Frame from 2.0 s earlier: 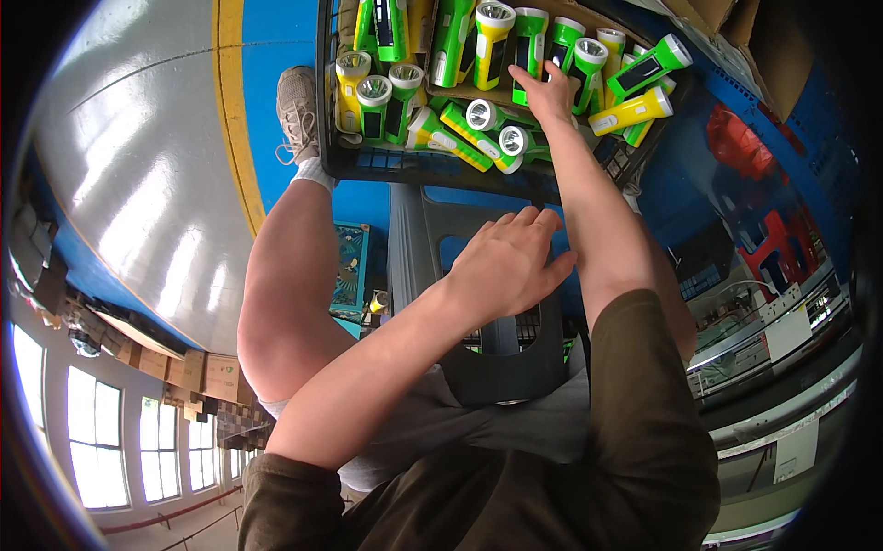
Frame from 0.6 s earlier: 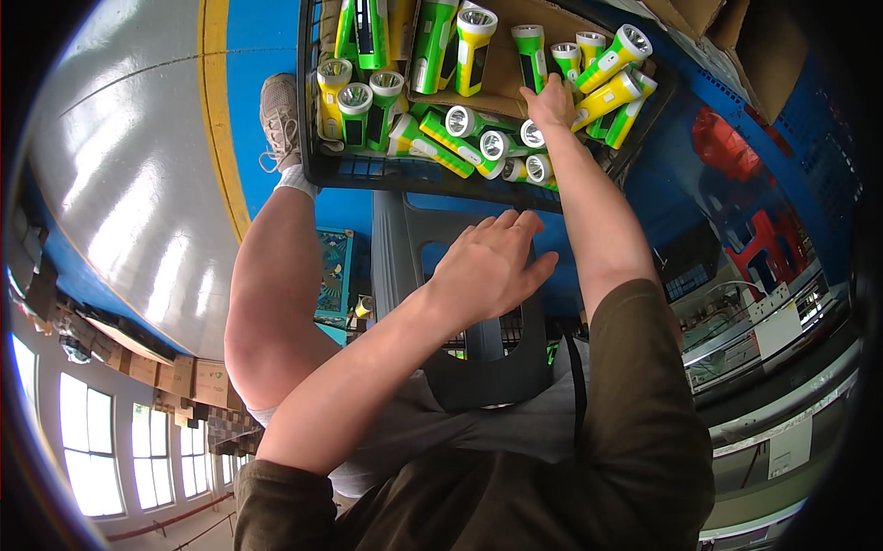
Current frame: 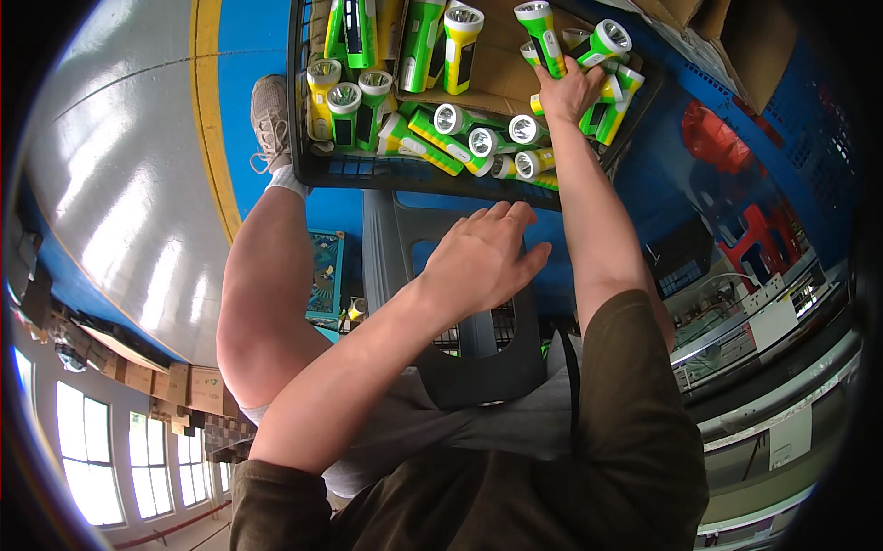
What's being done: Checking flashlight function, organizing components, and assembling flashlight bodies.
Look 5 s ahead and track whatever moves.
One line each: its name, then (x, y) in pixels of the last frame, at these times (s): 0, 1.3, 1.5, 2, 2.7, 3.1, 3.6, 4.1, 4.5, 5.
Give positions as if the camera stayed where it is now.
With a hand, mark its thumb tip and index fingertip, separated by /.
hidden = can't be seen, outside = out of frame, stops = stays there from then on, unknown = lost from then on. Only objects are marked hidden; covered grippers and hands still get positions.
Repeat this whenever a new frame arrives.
green flashlight with white head: hidden (585, 82) (585, 82) (498, 58) (555, 77) (511, 61) (514, 56) (580, 138) (565, 162) (570, 168)
yellow and green flashlight: hidden (525, 65) (525, 65) (525, 65) (525, 65) (525, 65) (494, 41) (555, 121) (563, 135) (560, 139)
left hand: (539, 250)/(524, 221) (533, 250)/(520, 223) (538, 250)/(524, 222) (536, 247)/(522, 220) (535, 247)/(519, 221) (535, 246)/(519, 220) (536, 240)/(520, 215) (524, 220)/(505, 190) (533, 227)/(517, 201) (534, 227)/(516, 203)
right hand: (538, 67)/(562, 58) (464, 154)/(477, 139) (547, 95)/(582, 104) (483, 78)/(514, 74) (539, 83)/(562, 76) (500, 83)/(522, 62) (497, 74)/(530, 61) (550, 143)/(555, 127) (546, 171)/(577, 153) (585, 93)/(602, 83)

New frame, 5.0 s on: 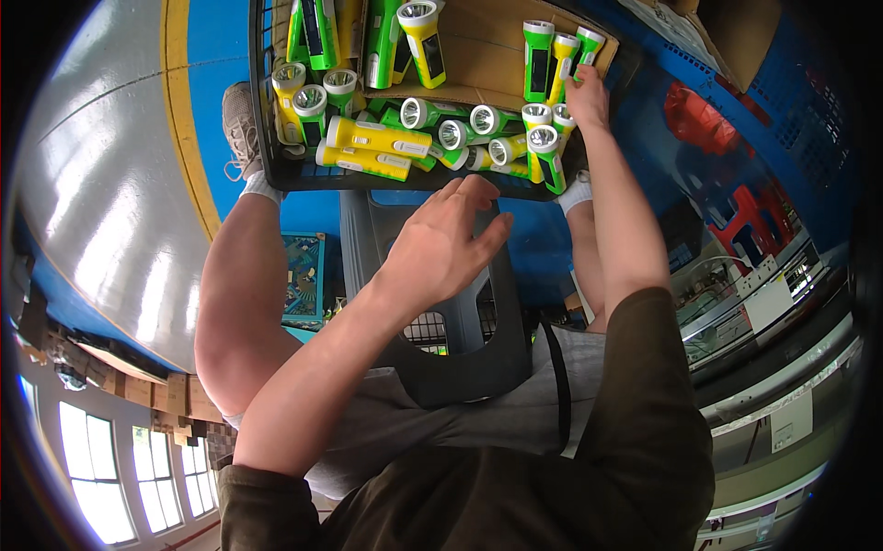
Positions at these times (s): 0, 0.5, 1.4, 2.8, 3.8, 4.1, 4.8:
flat cardboard sheet: (486, 55) (474, 52) (452, 48) (452, 48) (452, 48) (452, 48) (480, 47)
yellow flashlight with white head: (561, 66) (561, 66) (468, 44) (427, 181) (449, 157) (448, 165) (448, 165)
green flashlight with white head: (537, 61) (537, 61) (496, 31) (390, 141) (452, 126) (445, 104) (445, 104)
left hand: (501, 220)/(483, 196) (501, 219)/(482, 196) (507, 217)/(490, 194) (462, 210)/(442, 196) (498, 236)/(467, 195) (488, 234)/(457, 203) (418, 188)/(396, 164)
right hand: (558, 78)/(576, 68) (570, 63)/(583, 64) (482, 68)/(504, 46) (488, 173)/(457, 139) (477, 173)/(491, 147) (563, 107)/(597, 101) (583, 82)/(607, 88)

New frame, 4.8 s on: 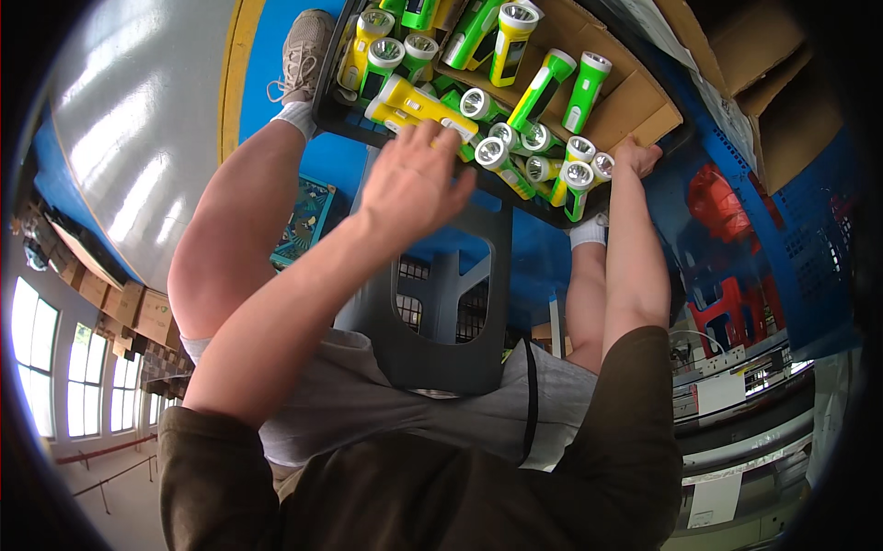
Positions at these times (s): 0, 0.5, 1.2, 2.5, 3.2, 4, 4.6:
black plastic crate: (490, 85) (490, 85) (490, 85) (490, 85) (502, 72) (511, 98) outside
flat cardboard sheet: (568, 72) (609, 120) (677, 246) hidden hidden hidden hidden
green flashlight with white head: (541, 90) (534, 93) (461, 61) hidden hidden hidden hidden
left hand: (467, 173)/(454, 144) (510, 131)/(489, 103) (465, 101)/(422, 75) (443, 248)/(440, 211) (490, 243)/(483, 209) (615, 288)/(612, 264) (722, 351)/(733, 339)
right hand: (630, 136)/(649, 149) (644, 162)/(646, 159) (679, 289)/(684, 279) (615, 242)/(612, 230) (604, 175)/(612, 171) (599, 165)/(595, 165) (495, 51)/(497, 42)

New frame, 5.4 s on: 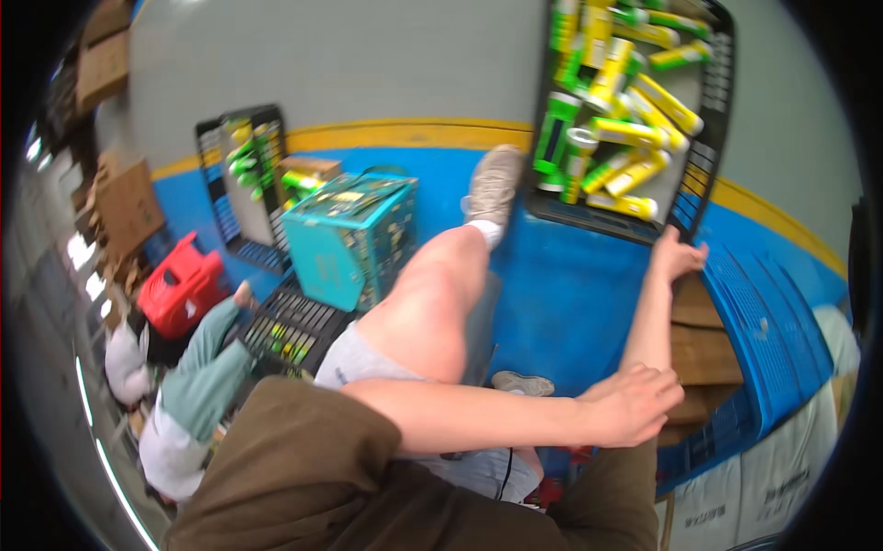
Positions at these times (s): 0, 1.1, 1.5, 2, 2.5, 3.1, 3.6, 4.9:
black plastic crate: (628, 110) (671, 130) (684, 124) (684, 118) (686, 152) (699, 182) stops
gray plastic stool: (459, 360) (459, 360) (459, 360) (459, 360) (459, 360) (459, 360) (459, 360) (467, 399)
left hand: (660, 415)/(670, 397) (658, 402)/(669, 384) (655, 392)/(663, 374) (644, 342)/(661, 298) (652, 377)/(668, 351) (660, 411)/(672, 400) (597, 391)/(600, 376) (469, 421)/(476, 400)
right hand: (674, 228)/(701, 248) (636, 194)/(611, 179) (689, 203)/(676, 209) (642, 107)/(630, 107) (641, 214)/(627, 224) (649, 266)/(642, 269) (489, 504)/(492, 500) (391, 507)/(383, 506)

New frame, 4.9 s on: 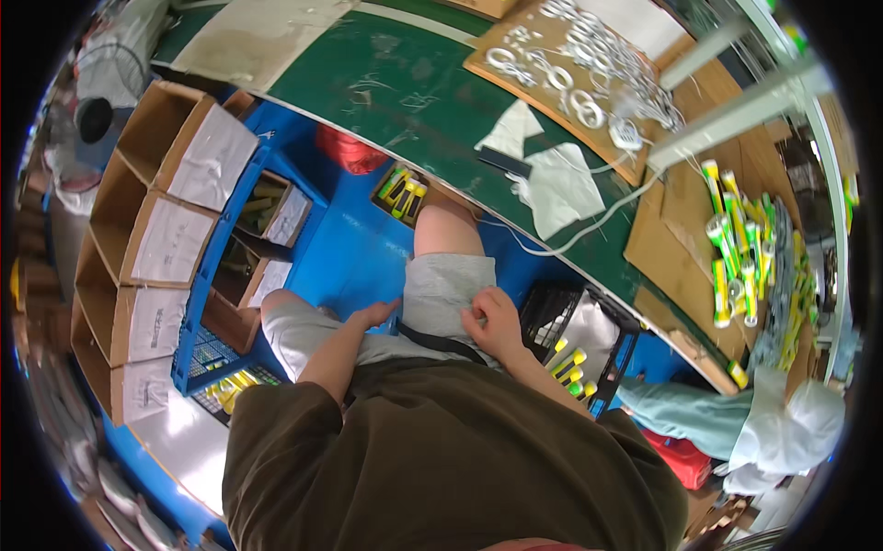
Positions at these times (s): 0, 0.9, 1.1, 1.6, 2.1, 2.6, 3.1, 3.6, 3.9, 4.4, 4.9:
cardboard tray of flashlights: hidden outside outside outside outside outside (340, 8) (325, 16) (334, 13) (326, 24) (326, 24)
green and yellow flashlight: hidden hidden hidden hidden hidden hidden hidden hidden hidden (334, 6) outside
black phone: (504, 163) (504, 163) (504, 163) (504, 163) (504, 163) (504, 163) (504, 163) (504, 163) (504, 163) (500, 166) (545, 143)
left hand: (397, 299)/(391, 307) (356, 269)/(364, 265) (377, 268)/(383, 263) (410, 183)/(421, 193) outside outside (285, 37)/(282, 33) (272, 22)/(269, 14) (265, 12)/(267, 5) (327, 8)/outside outside
right hand: (461, 317)/(476, 315) (582, 261)/(603, 239) (579, 264)/(602, 244) (578, 250)/(608, 229) (582, 247)/(607, 228) (582, 249)/(606, 231) (583, 249)/(607, 231) (580, 248)/(602, 225) (568, 213)/(580, 203) (501, 182)/(514, 158) (538, 154)/(557, 148)

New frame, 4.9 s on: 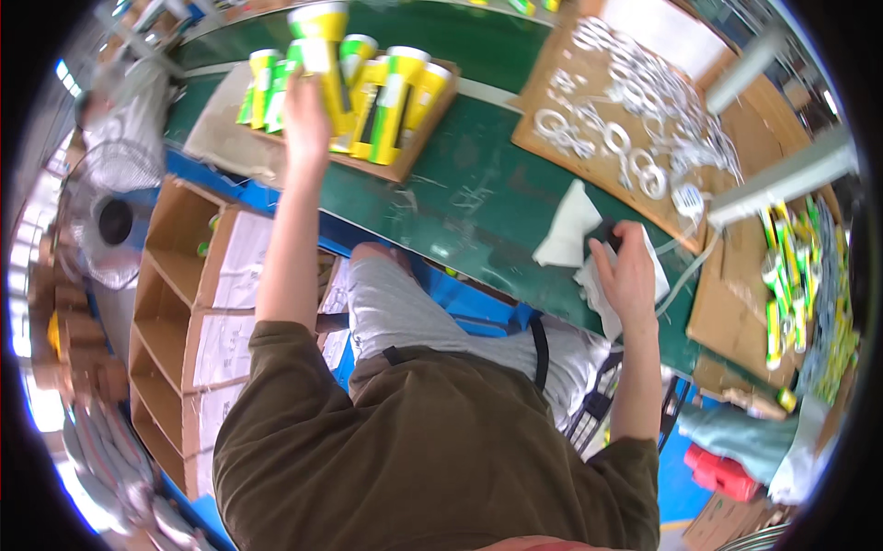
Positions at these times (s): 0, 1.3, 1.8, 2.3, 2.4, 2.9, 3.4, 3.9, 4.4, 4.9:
green and yellow flashlight: (324, 62) (546, 140) (551, 145) (547, 160) (551, 167) (563, 181) (565, 185) (571, 189) (536, 157) (553, 173)
white charging cable: (669, 245) (666, 259) (652, 183) (618, 182) (604, 178) (596, 172) (594, 172) (609, 177) (598, 159) (614, 169)
black phone: (604, 237) (585, 232) stops
left hand: (324, 74)/(321, 65) (528, 104)/(572, 130) (533, 106)/(576, 130) (537, 110)/(573, 140) (538, 113)/(576, 143) (548, 123)/(579, 138) (550, 128)/(579, 148) (546, 119)/(578, 140) (535, 115)/(574, 139) (546, 116)/(591, 146)
right hand: (597, 244)/(614, 235) (643, 252)/(651, 242) (650, 192)/(647, 191) (589, 184)/(604, 184) (573, 188)/(599, 187) (562, 191)/(577, 182) (566, 189)/(578, 183) (573, 190)/(585, 178) (596, 173)/(603, 169) (613, 170)/(605, 169)

